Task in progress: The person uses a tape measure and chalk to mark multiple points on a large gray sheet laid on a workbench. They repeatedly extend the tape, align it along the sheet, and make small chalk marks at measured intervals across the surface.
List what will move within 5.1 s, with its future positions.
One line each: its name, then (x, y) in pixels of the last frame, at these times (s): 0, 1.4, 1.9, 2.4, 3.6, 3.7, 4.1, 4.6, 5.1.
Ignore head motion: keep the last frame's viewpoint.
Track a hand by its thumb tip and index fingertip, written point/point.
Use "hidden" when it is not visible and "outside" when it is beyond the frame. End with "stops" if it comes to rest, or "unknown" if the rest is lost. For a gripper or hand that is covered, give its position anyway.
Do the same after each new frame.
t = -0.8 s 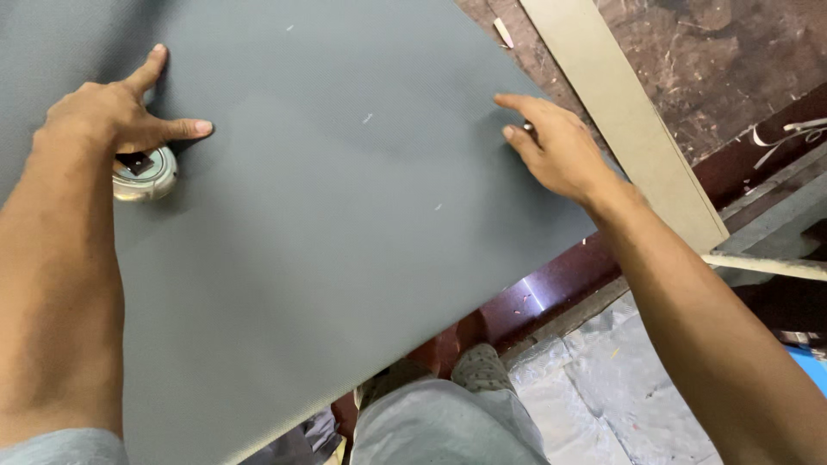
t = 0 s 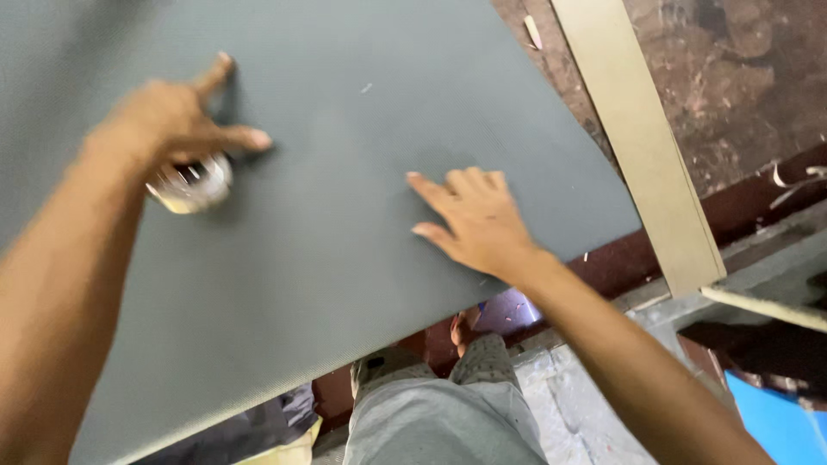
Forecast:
large gray sheet: (323, 194) (325, 213) (315, 224) (300, 259) (277, 228) (279, 230) (277, 210) (194, 153) (194, 153)
chrome tape measure with yellow blade: (191, 182) (188, 199) (192, 228) (263, 324) hidden hidden (341, 408) hidden hidden
white chalk stick: hidden hidden hidden (463, 253) (492, 297) (502, 310) (504, 273) (506, 225) (475, 220)
left hand: (258, 150)/(212, 57) (245, 161)/(178, 79) (247, 191)/(183, 106) (313, 284)/(258, 195) (405, 420)/(387, 332) (408, 418)/(390, 331) (371, 357)/(346, 283) (375, 350)/(353, 279) (363, 340)/(367, 285)
right hand: (421, 230)/(418, 178) (477, 224)/(450, 204) (420, 191)/(389, 164) (452, 243)/(427, 216) (485, 281)/(460, 253) (492, 291)/(470, 266) (489, 231)/(469, 196) (495, 205)/(479, 178) (475, 147)/(453, 105)

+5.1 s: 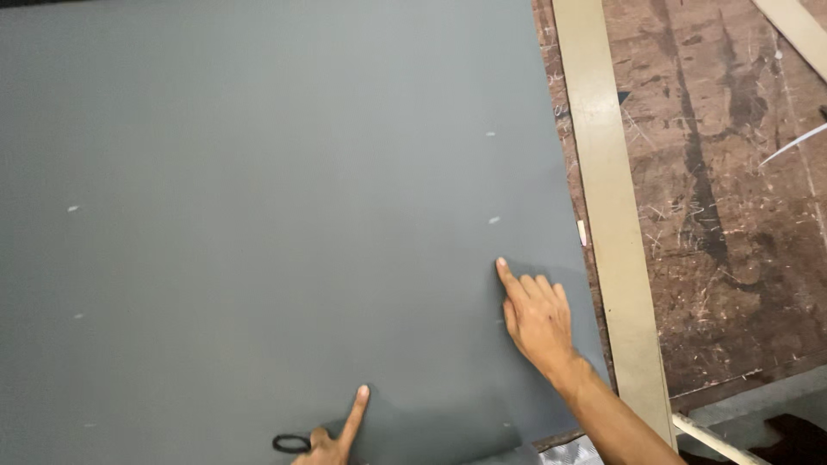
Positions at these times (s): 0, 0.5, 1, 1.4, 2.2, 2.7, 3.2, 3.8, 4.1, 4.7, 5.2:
chrome tape measure with yellow blade: hidden hidden (396, 434) (452, 365) (469, 231) (466, 231) (461, 243) (409, 240) (233, 260) (214, 241) (224, 298)
white chalk stick: (507, 369) (484, 365) (454, 359) (520, 241) outside outside outside outside (492, 69) (423, 71) (285, 47)
left hand: (348, 438)/(364, 381) (307, 435)/(353, 397) (438, 374)/(368, 271) (484, 291)/(442, 231) (434, 162)/(452, 176) (433, 165)/(453, 180) (428, 173)/(450, 189) (376, 173)/(395, 186) (213, 194)/(233, 210) (196, 170)/(218, 189) (209, 214)/(236, 238)
right hand: (510, 294)/(501, 258) (502, 232)/(496, 192) (421, 372)/(398, 349) (479, 261)/(479, 252) outside outside outside outside (491, 70)/(489, 56) (420, 74)/(427, 69) (284, 47)/(288, 40)

